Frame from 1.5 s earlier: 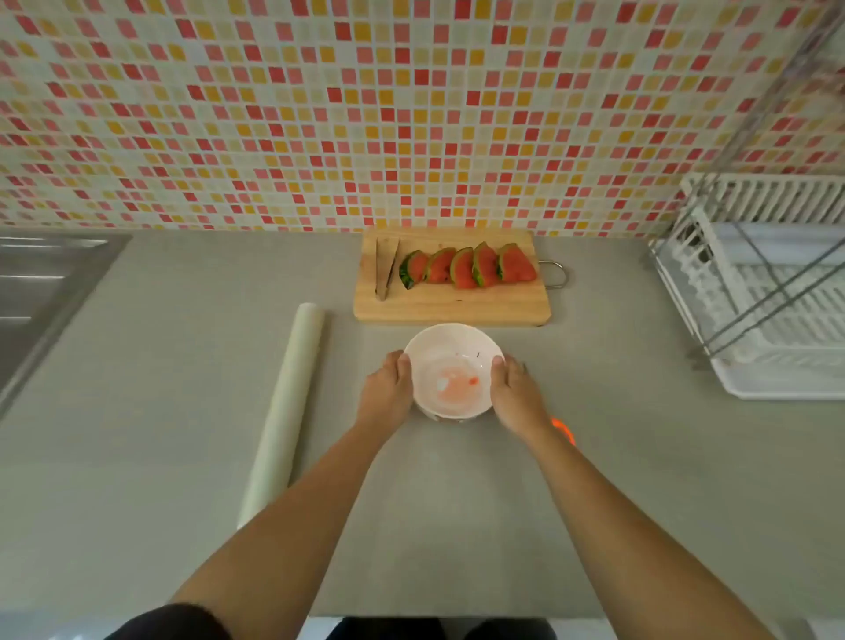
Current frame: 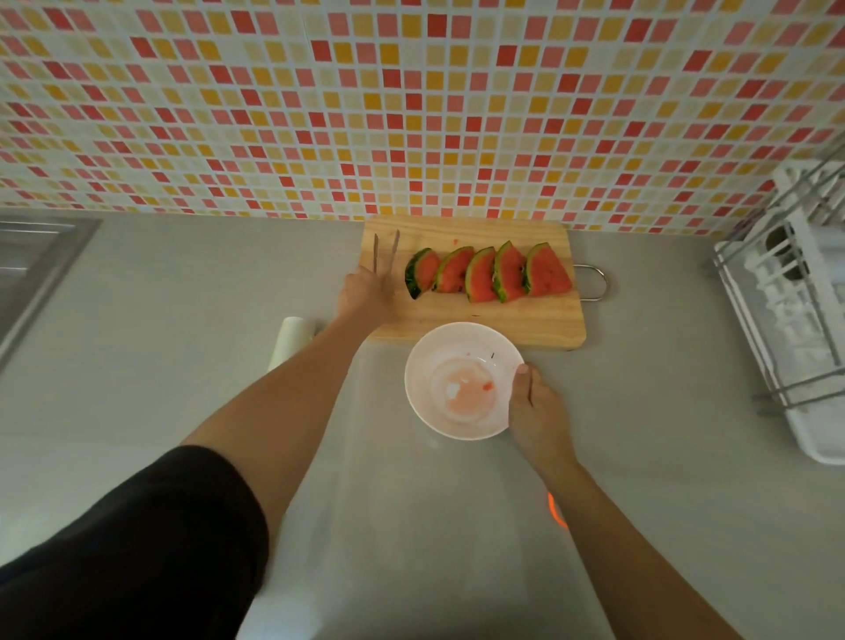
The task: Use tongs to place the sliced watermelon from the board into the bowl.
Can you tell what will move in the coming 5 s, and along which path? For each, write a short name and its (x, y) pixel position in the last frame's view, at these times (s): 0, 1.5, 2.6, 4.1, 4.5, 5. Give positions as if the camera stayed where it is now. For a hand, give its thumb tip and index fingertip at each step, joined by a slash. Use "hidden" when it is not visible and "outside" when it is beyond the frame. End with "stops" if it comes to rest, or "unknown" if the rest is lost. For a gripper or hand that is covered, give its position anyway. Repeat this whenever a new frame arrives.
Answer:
metal tongs: (384, 261) (500, 257) (515, 262) (461, 306) (482, 290) (406, 377)
watermelon slice: (547, 271) (547, 271) (560, 278) (489, 416) stops
watermelon slice: (508, 272) (508, 272) (508, 272) (508, 272) (522, 270) (473, 354)
left hand: (382, 279)/(366, 282) (476, 267)/(477, 271) (493, 260)/(489, 264) (440, 296)/(430, 320) (463, 294)/(460, 303) (375, 374)/(374, 392)

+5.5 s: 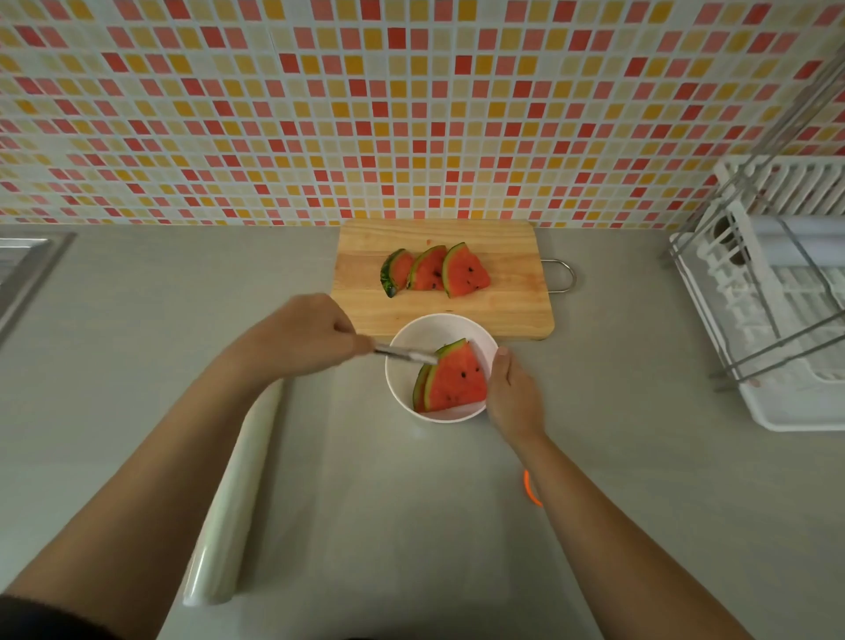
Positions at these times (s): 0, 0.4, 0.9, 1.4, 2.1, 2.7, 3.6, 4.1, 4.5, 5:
metal tongs: (393, 351) (426, 288) (387, 332) (391, 383) (400, 281) (418, 387) (368, 294) (368, 288) (358, 297) (395, 378)
watermelon slice: (463, 271) (465, 265) (456, 317) (455, 378) (455, 379) hidden hidden hidden hidden hidden
watermelon slice: (428, 269) (428, 269) (428, 269) (428, 269) (435, 267) (467, 375) (471, 390) stops
small watermelon slice with dark rind: (396, 272) (396, 272) (396, 272) (396, 272) (396, 272) (396, 272) (402, 270) (405, 266) (405, 261) (431, 361)
left hand: (373, 335)/(341, 360) (410, 287)/(404, 305) (357, 334)/(361, 347) (374, 367)/(358, 384) (379, 288)/(381, 299) (399, 379)/(386, 397) (353, 308)/(346, 297) (353, 301)/(351, 319) (342, 310)/(352, 325) (381, 374)/(349, 412)

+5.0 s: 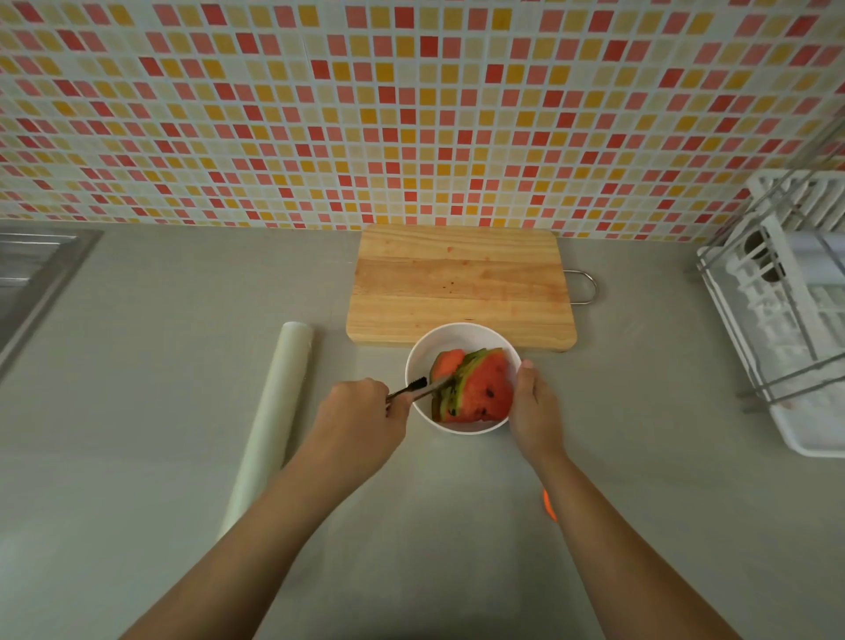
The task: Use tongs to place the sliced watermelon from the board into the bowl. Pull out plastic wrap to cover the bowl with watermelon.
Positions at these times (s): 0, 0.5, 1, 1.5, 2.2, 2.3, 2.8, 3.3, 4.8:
white bowl: (463, 377) (463, 378) (463, 378) (463, 379) (448, 441) (449, 440) (444, 439) (450, 472) (450, 472)
metal tongs: (417, 388) (392, 282) (394, 262) (389, 275) stops
small watermelon slice with dark rind: (446, 368) (436, 398) stops
roll of plastic wrap: (264, 438) (264, 438) (264, 438) (264, 438) (264, 438) (263, 471) (254, 464) (380, 430) (430, 422)
left hand: (403, 383)/(371, 421) (382, 287)/(374, 315) (395, 279)/(375, 285) (411, 344)/(420, 359) (363, 391)/(376, 406) (295, 382)/(310, 388) (277, 393)/(271, 417) (418, 335)/(422, 323) (447, 327)/(450, 281)
right hand: (530, 362)/(503, 374) (530, 362)/(505, 373) (531, 363)/(505, 374) (526, 363)/(500, 381) (520, 416)/(497, 427) (520, 415)/(501, 422) (516, 415)/(502, 417) (529, 328)/(508, 325) (518, 213)/(514, 207)

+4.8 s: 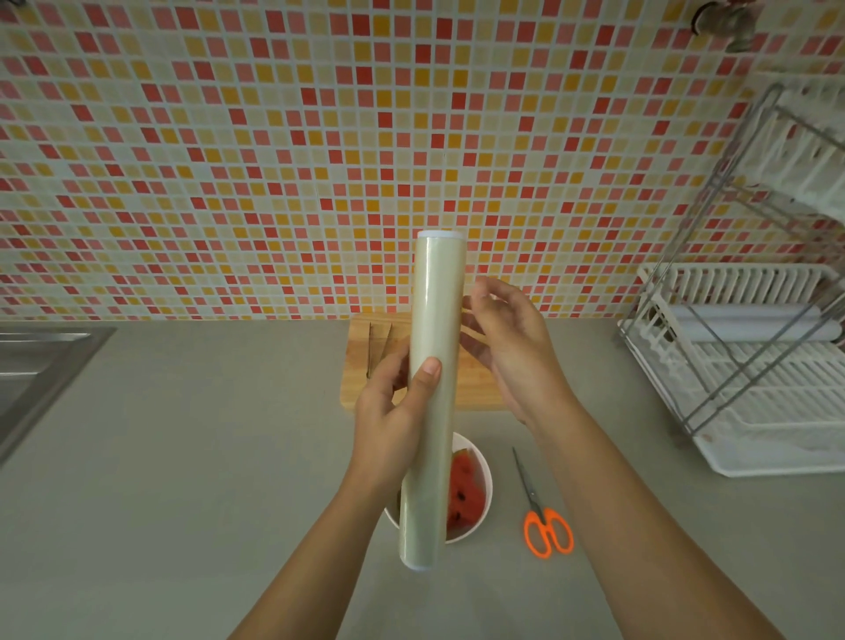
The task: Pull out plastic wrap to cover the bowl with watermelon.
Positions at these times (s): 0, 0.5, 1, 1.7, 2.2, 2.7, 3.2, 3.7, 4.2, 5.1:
roll of plastic wrap: (430, 399) (429, 372) (427, 342) (428, 314) (414, 290) (415, 282) (428, 366) (418, 405) (428, 432) (421, 433)
left hand: (433, 360)/(432, 334) (424, 339)/(436, 317) (424, 316)/(445, 305) (422, 286)/(444, 280) (405, 261)/(429, 268) (407, 254)/(432, 262) (420, 310)/(417, 324) (428, 351)/(429, 369) (434, 372)/(425, 357) (443, 388)/(425, 363)
right hand: (472, 286)/(469, 285) (471, 294)/(463, 292) (451, 332)/(451, 337) (462, 339)/(460, 349) (434, 390)/(438, 393) (444, 416)/(444, 400) (461, 326)/(445, 359) (476, 362)/(479, 390) (486, 320)/(470, 341) (469, 301)/(468, 305)

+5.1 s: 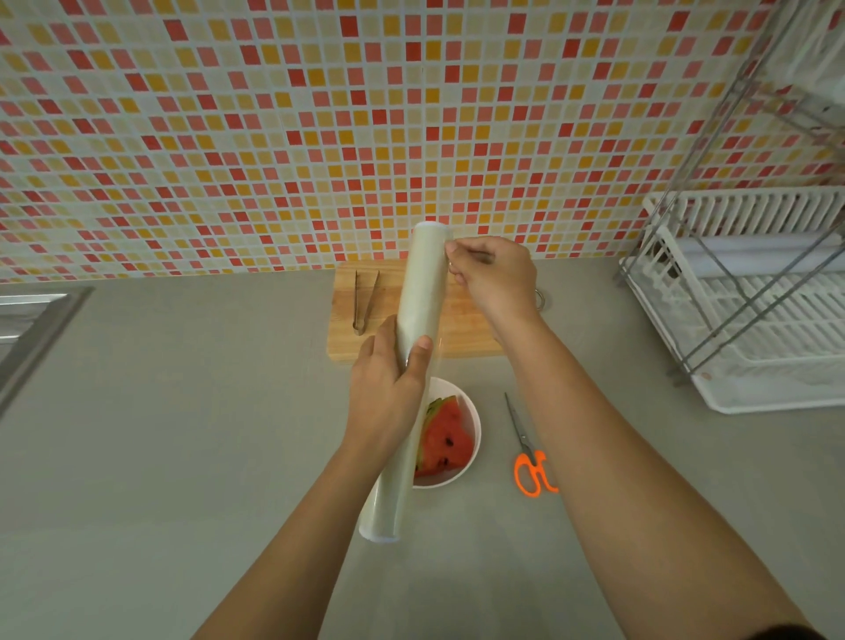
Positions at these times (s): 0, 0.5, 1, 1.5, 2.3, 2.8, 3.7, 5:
roll of plastic wrap: (405, 381) (392, 363) (399, 394) (411, 417) (360, 430) (351, 437) (345, 446) (345, 444)
left hand: (423, 334)/(405, 309) (396, 317)/(394, 296) (429, 348)/(392, 341) (420, 351)/(404, 373) (371, 384)/(371, 406) (374, 391)/(351, 389) (347, 404)/(338, 375) (350, 400)/(337, 391)
right hand: (450, 239)/(450, 243) (478, 252)/(440, 276) (463, 338)/(451, 364) (492, 370)/(483, 394) (481, 389)/(469, 403) (481, 389)/(470, 405) (479, 398)/(472, 378) (476, 392)/(454, 398)

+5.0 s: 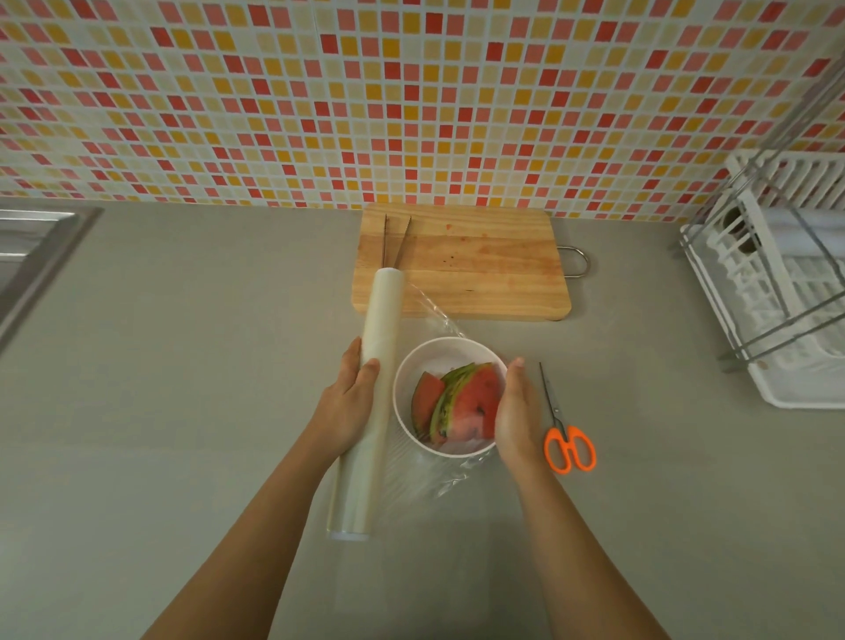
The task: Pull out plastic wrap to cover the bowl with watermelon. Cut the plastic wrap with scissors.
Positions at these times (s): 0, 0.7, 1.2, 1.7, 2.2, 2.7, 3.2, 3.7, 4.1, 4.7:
white bowl: (452, 397) (489, 367) (487, 352) stops
roll of plastic wrap: (368, 402) (414, 373) (411, 355) (411, 349) (406, 351) (406, 347) (408, 351) (407, 345) (404, 351) (403, 354)
orange-handled scissors: (560, 425) (560, 425) (560, 425) (560, 425) (560, 425) (560, 425) (576, 447) (470, 466) (440, 529) (421, 601)
left hand: (377, 357)/(361, 345) (434, 375)/(410, 371) (431, 387)/(408, 384) (423, 425)/(414, 417) (409, 412)/(403, 430) (408, 410)/(400, 430) (412, 412)/(404, 434) (407, 404)/(406, 432) (400, 405)/(401, 437) (397, 405)/(400, 434)
right hand: (513, 360)/(486, 364) (544, 340)/(521, 344) (543, 324)/(520, 334) (543, 324)/(520, 334) (542, 325)/(522, 334) (574, 400)/(579, 403) (571, 440)/(588, 443) (453, 454)/(465, 426) (419, 491)/(430, 485) (401, 539)/(437, 584)

